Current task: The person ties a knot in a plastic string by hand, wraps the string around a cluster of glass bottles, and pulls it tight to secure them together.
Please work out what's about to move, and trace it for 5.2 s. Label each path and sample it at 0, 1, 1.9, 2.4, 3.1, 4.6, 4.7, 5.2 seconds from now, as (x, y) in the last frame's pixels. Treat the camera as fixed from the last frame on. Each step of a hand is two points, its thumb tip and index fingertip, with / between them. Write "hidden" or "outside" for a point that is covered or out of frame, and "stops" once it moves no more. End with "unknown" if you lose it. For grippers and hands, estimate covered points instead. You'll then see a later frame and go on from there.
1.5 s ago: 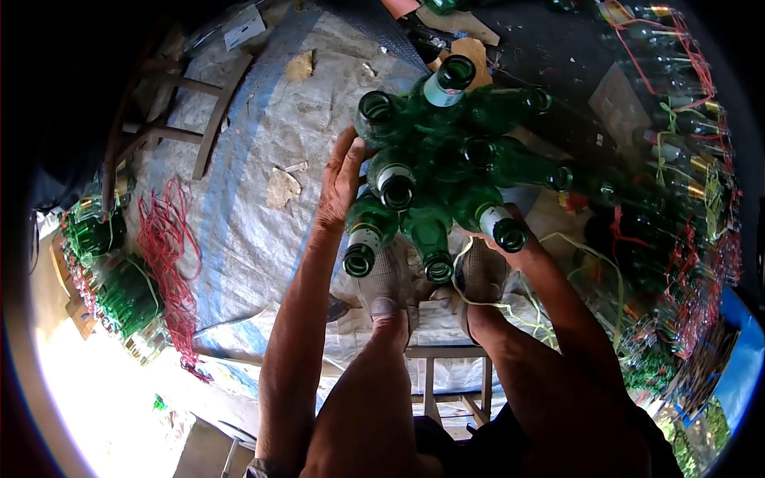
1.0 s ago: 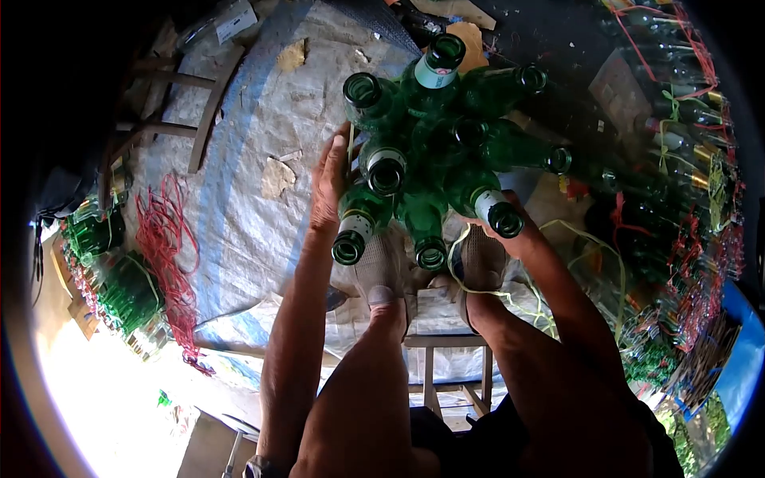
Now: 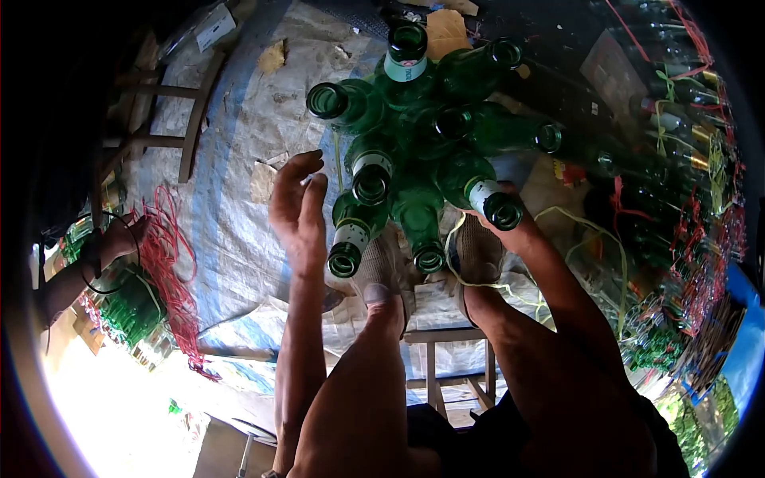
cluster of green glass bottles: (418, 141) (420, 143) (417, 156) (411, 155) (412, 156) (410, 152) stops
left hand: (319, 177)/(308, 153) (404, 160)/(370, 199) (375, 151)/(348, 198) (312, 152)/(330, 202) (300, 163)/(337, 203) (381, 253)/(345, 214) (380, 252)/(344, 216) (377, 262)/(345, 221)
right hand: (465, 201)/(462, 198) (462, 205)/(463, 208) (463, 202)/(464, 204) (469, 205)/(464, 203) (470, 198)/(468, 204) (467, 205)/(470, 211) stops

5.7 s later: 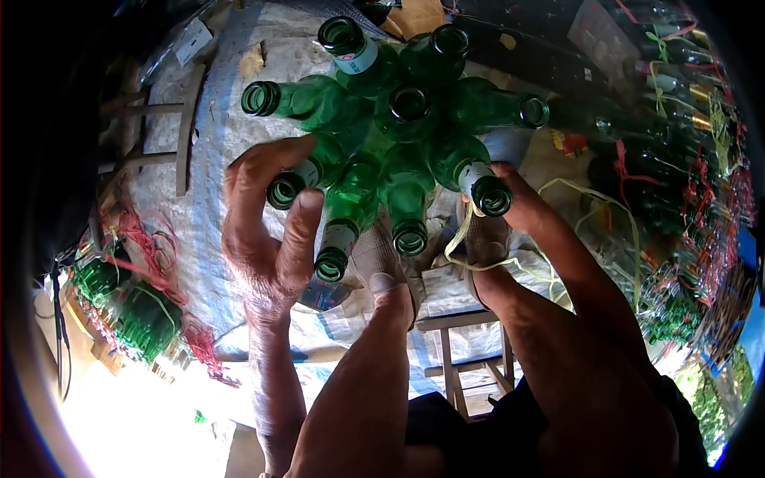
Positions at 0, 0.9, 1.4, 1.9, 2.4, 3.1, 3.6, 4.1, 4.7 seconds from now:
cluster of green glass bottles: (392, 134) (398, 130) (400, 133) (401, 136) (398, 132) (396, 132) (395, 133) (392, 134) (408, 125)
left hand: (314, 193)/(296, 146) (277, 155)/(286, 209) (298, 144)/(311, 202) (327, 146)/(325, 207) (255, 178)/(277, 160) (405, 226)/(412, 208) (397, 215)/(412, 195) (426, 241)/(436, 235) (415, 148)/(461, 98)
right hand: (471, 181)/(464, 186) (479, 164)/(461, 176) (466, 180)/(464, 188) (462, 181)/(464, 191) (468, 186)/(462, 180) (472, 181)/(467, 180) (478, 183)/(468, 181) (477, 186)/(481, 192) (470, 189)/(481, 197)

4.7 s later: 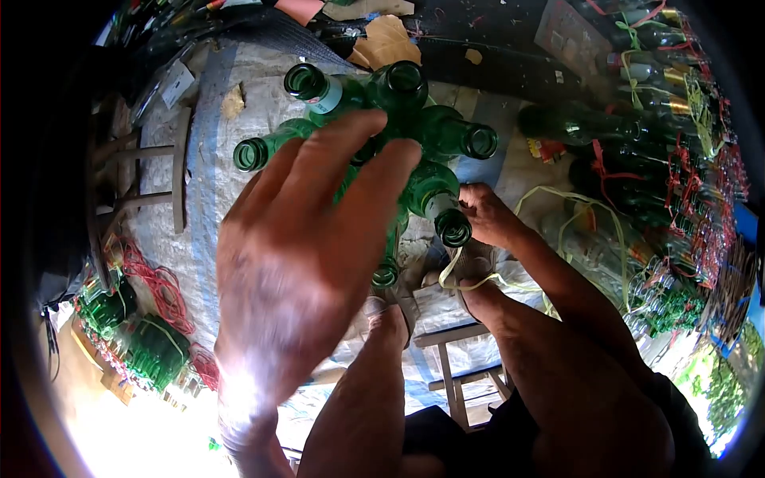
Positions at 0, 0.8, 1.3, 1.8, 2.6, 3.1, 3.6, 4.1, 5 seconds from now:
cluster of green glass bottles: (373, 161) (376, 160) (377, 160) (375, 160) (392, 152) (401, 155) (358, 167) (353, 165) (350, 167)
left hand: (363, 196)/(394, 148) (340, 191)/(350, 163) (345, 183)/(365, 138) (443, 165)/(465, 133) (433, 153)/(456, 124) (437, 166)/(473, 129) (475, 284)/(473, 270) (445, 217)/(447, 219) (428, 231)/(426, 226)
right hand: (446, 210)/(458, 217) (443, 207)/(460, 214) (442, 210)/(462, 216) (443, 209)/(463, 215) (441, 217)/(442, 212) (441, 215)/(447, 214) (445, 215)/(454, 218) (450, 221)/(452, 222) (467, 195)/(472, 201)

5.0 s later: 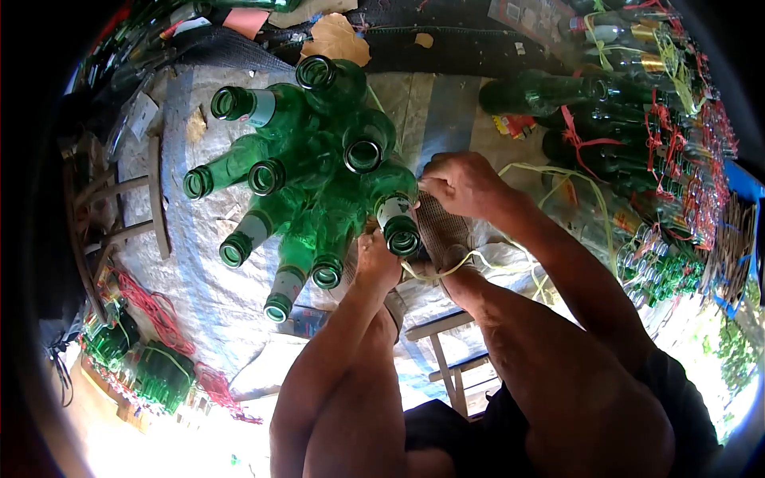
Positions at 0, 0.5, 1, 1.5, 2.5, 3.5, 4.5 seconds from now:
cluster of green glass bottles: (313, 171) (317, 173) (324, 168) (328, 161) (331, 165) (329, 163) (338, 160)
yellow plastic string: (461, 259) (459, 262) (459, 261) (463, 259) (447, 270) stops
right hand: (431, 183)/(437, 188) (424, 176)/(431, 177) (418, 222)/(421, 230) (370, 110)/(360, 61) (413, 138)/(386, 141) (267, 382)/(213, 345) (260, 333)/(236, 264)

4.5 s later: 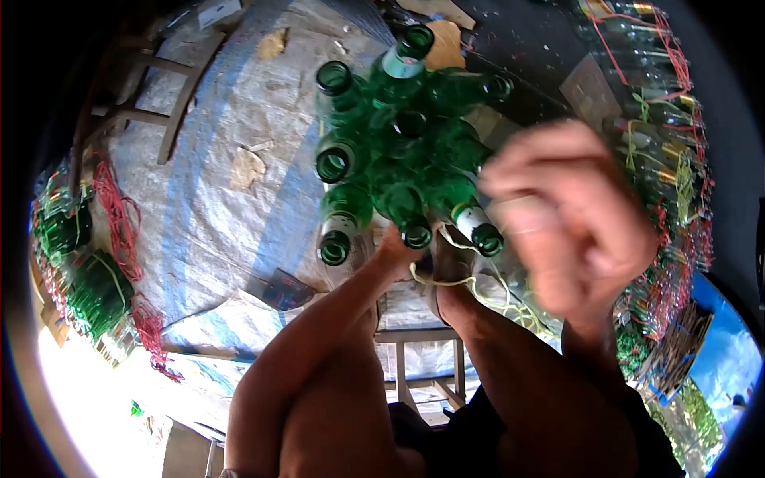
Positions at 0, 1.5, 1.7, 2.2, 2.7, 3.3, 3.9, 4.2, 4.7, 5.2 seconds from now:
cluster of green glass bottles: (400, 146) (376, 141) (373, 141) (382, 138) (382, 137) (376, 139) stops
left hand: (436, 224)/(436, 228) (421, 213)/(423, 207) (425, 213)/(423, 209) (442, 215)/(435, 219) (448, 220)/(432, 228) (428, 219)/(439, 232) (424, 219)/(420, 220) (428, 223)/(422, 222) (430, 227)/(428, 226) (433, 230)/(433, 224)
right hand: (530, 235)/(547, 173) (464, 202)/(463, 205) (465, 213)/(462, 215) (458, 223)/(452, 226) (448, 213)/(443, 211) (450, 216)/(444, 217) (445, 215)/(440, 216) (444, 215)/(445, 225) (446, 210)/(447, 227) (444, 216)/(447, 227)

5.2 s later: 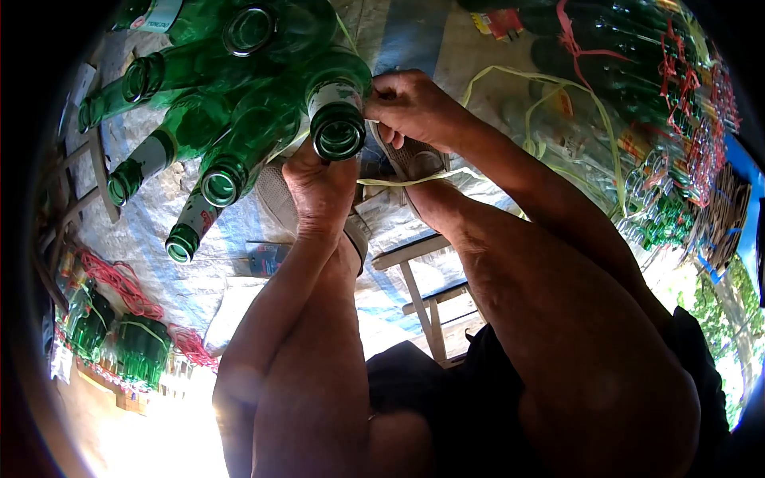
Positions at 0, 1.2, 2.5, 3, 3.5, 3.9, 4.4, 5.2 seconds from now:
left hand: (351, 133)/(349, 125) (357, 111)/(358, 108) (356, 111)/(358, 108) (362, 116)/(348, 109) (365, 112)/(356, 110) (366, 107)/(366, 116) (366, 110)/(361, 120) (349, 114)/(353, 121)
right hand: (357, 109)/(370, 120) (363, 105)/(370, 118) (366, 107)/(372, 114) (365, 107)/(371, 111) (370, 104)/(372, 102) (370, 99)/(370, 108) (369, 101)/(372, 110) (366, 82)/(365, 93)

